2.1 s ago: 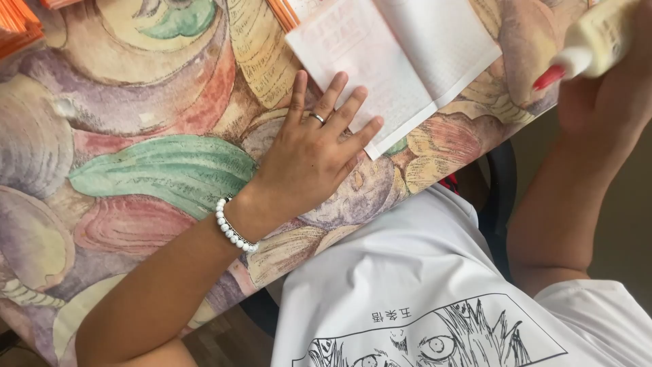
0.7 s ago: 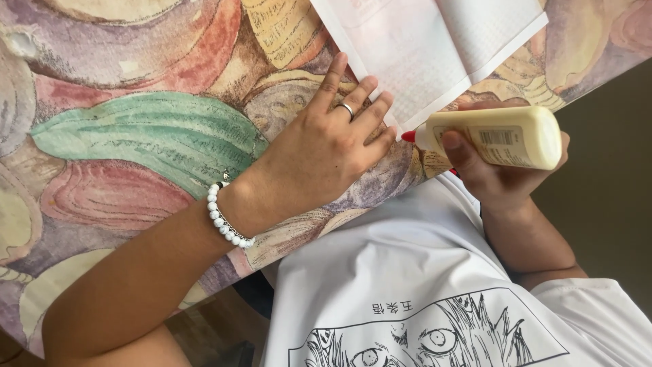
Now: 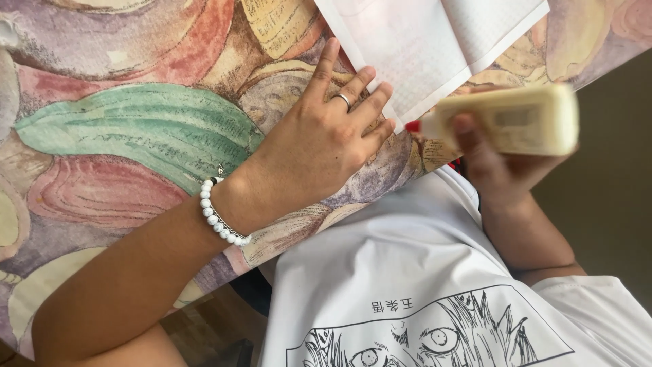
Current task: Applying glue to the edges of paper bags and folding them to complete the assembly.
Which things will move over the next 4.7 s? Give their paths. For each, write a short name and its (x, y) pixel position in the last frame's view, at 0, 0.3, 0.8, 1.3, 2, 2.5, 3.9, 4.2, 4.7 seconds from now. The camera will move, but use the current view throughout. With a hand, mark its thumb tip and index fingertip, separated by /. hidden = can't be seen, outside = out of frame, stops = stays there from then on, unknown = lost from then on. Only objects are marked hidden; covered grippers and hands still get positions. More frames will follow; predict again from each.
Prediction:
cream glue bottle with red tip: (499, 120) (560, 81) (552, 84) (571, 71) (636, 33) outside (529, 85) (477, 104) (522, 95)
orange and white waffle paper bag: (433, 41) (433, 45) (434, 48) (434, 45) (438, 40) (431, 27) (435, 43) (432, 44) (437, 41)
left hand: (375, 137)/(388, 124) (374, 138)/(387, 125) (373, 136)/(387, 125) (373, 133)/(384, 125) (409, 131)/(416, 122) (433, 91)/(415, 45) (403, 109)/(435, 64) stops
right hand: (463, 114)/(487, 88) (535, 68)/(616, 78) (529, 72)/(600, 71) (554, 60)/(620, 65) outside/(602, 31) outside/(611, 42) (504, 73)/(551, 64) (451, 95)/(480, 85) (497, 77)/(544, 66)

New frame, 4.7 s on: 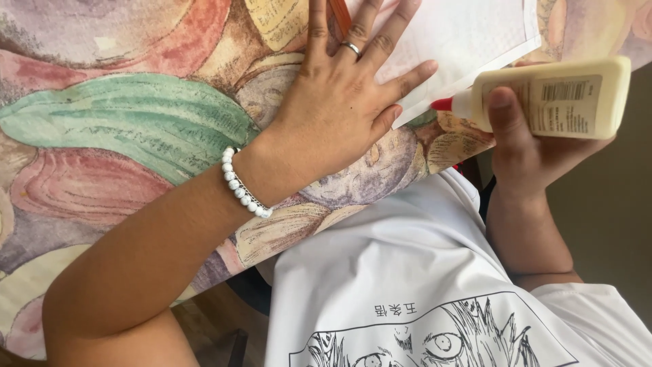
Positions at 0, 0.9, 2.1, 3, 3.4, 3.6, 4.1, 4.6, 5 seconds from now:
cream glue bottle with red tip: (542, 99) (607, 68) outside outside stops
orange and white waffle paper bag: (448, 36) (451, 41) (430, 11) outside (472, 125) (499, 110) (529, 10) (514, 46) (486, 76)
left hand: (407, 108)/(443, 60) (405, 112)/(442, 64) (409, 112)/(408, 118) outside/(332, 36) (435, 102)/(405, 136) (430, 88)/(435, 104) (426, 73)/(431, 12) (468, 33)/outside (467, 27)/(482, 6)
right hand: (510, 77)/(561, 67) (584, 44)/(614, 43) (618, 10)/outside (552, 29)/outside (522, 122)/(494, 79) outside outside (532, 44)/outside (537, 19)/outside

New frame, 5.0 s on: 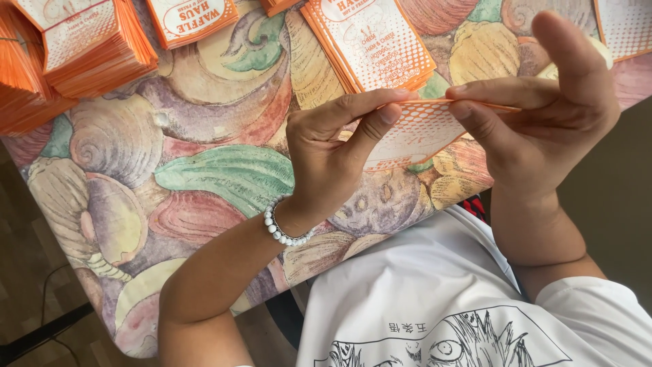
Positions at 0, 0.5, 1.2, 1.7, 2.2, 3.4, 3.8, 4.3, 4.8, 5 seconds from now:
orange and white waffle paper bag: (423, 131) (406, 125) (427, 81) (425, 100) (431, 93) (430, 95) (446, 107) (439, 146) (430, 155) (437, 150)
left hand: (396, 109)/(403, 99) (380, 104)/(388, 89) (356, 89)/(354, 77) (356, 78)/(358, 82) (349, 74)/(351, 72) (347, 75)/(350, 76) (362, 91)/(364, 100) (396, 215)/(395, 163) (393, 226)/(393, 169) (391, 226)/(396, 171)
right hand: (455, 99)/(550, 26) (450, 81)/(459, 90) (483, 120)/(522, 11) (482, 91)/outside (491, 73)/(565, 3) (491, 69)/(549, 3) (498, 66)/(534, 27) (446, 96)/(446, 91) (440, 118)/(431, 115) (469, 83)/(471, 93)

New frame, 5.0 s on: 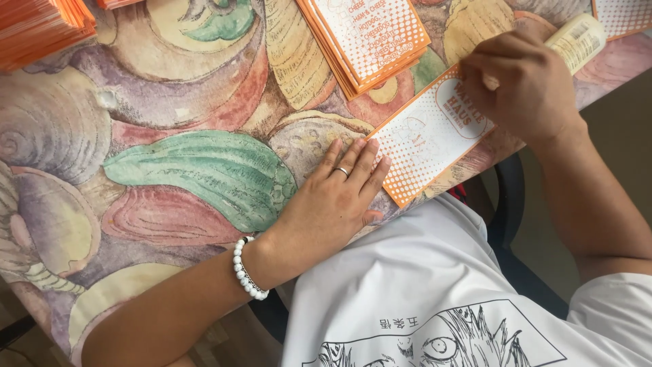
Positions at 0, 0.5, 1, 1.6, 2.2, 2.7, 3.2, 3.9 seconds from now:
orange and white waffle paper bag: (432, 136) (429, 137) (448, 143) (634, 3) outside (627, 9) stops
orange and white waffle paper bag: (371, 25) (371, 25) (371, 25) (371, 25) (371, 25) (371, 25) (425, 5) (470, 65)
left hand: (381, 217)/(386, 158) (378, 216)/(390, 163) (412, 255)/(429, 200) (408, 245)/(428, 211) (411, 239)/(432, 210) (363, 98)/(367, 80) (355, 102)/(357, 85) (362, 144)/(382, 120)
right hand: (464, 62)/(465, 73) (452, 77)/(440, 78) (465, 174)/(508, 118) (636, 8)/outside outside (428, 34)/outside (471, 8)/(480, 7) (450, 104)/(450, 69)

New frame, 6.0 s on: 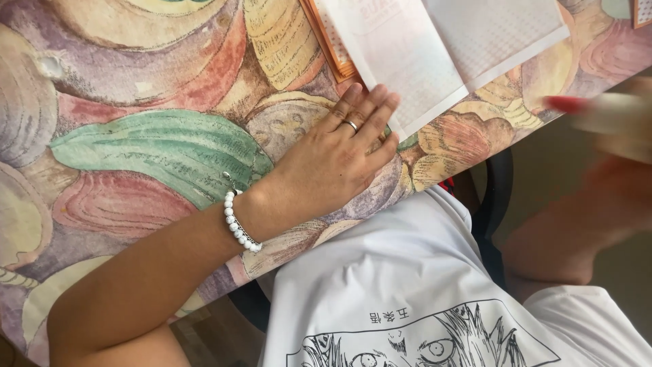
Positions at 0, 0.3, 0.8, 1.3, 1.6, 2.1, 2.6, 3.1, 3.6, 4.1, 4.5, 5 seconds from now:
cream glue bottle with red tip: (616, 114) (548, 134) (489, 139) (496, 139) (553, 101) (552, 102) (567, 93) (553, 120) (555, 104) (565, 101) (612, 87) (631, 98)
orange and white waffle paper bag: (440, 46) (441, 47) (444, 52) (447, 55) (441, 56) (443, 60) (443, 58) (445, 59) (437, 59) (441, 59) (434, 58) (448, 58)
left hand: (378, 166)/(393, 136) (379, 167)/(394, 138) (385, 160)/(399, 134) (385, 160)/(399, 131) (384, 162)/(399, 133) (383, 164)/(398, 133) (384, 160)/(398, 132) (383, 159)/(399, 133) (380, 156)/(398, 133) (381, 152)/(406, 130) (404, 126)/(429, 126) (399, 90)/(396, 62)
right hand: outside/(615, 106) (516, 120)/(562, 106) (452, 135)/(529, 132) (460, 132)/(547, 126) (526, 80)/(552, 79) (526, 86)/(599, 97) (543, 68)/(560, 68) (526, 101)/(607, 93) (529, 88)/(594, 98) (539, 85)/(600, 100) (642, 72)/(605, 80) outside/(624, 80)

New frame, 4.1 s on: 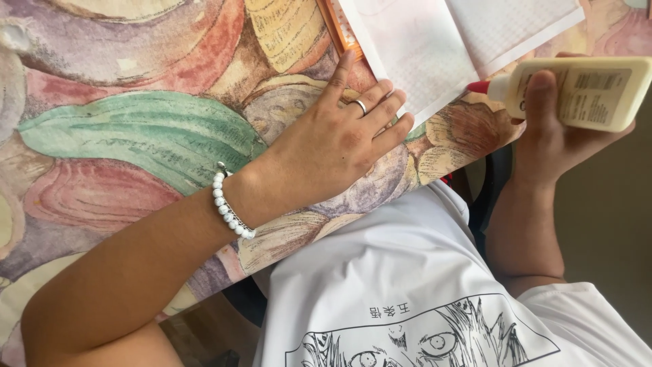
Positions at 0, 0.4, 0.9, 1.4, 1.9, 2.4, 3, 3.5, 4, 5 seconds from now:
cream glue bottle with red tip: (570, 92) (619, 78) (638, 90) (594, 101) (488, 123) (469, 132) (510, 109) (555, 87) (585, 64) (601, 39)
orange and white waffle paper bag: (453, 39) (444, 35) (445, 39) (418, 40) (429, 50) (425, 56) (424, 54) (421, 51) (415, 50) (408, 38)
left hand: (380, 141)/(407, 118) (406, 113)/(434, 114) (400, 75)/(398, 44) (390, 107)/(412, 79) (398, 120)/(415, 69) (389, 124)/(414, 70) (386, 127)/(416, 71) (387, 124)/(418, 71) (386, 125)/(414, 72) (384, 121)/(411, 68)
right hand: (545, 74)/(608, 91) outside/(612, 70) outside/(630, 71) (592, 127)/(612, 74) (448, 119)/(520, 102) (427, 127)/(487, 109) (472, 95)/(498, 82) (519, 66)/(566, 58) (559, 38)/(585, 39) (587, 13)/(593, 36)

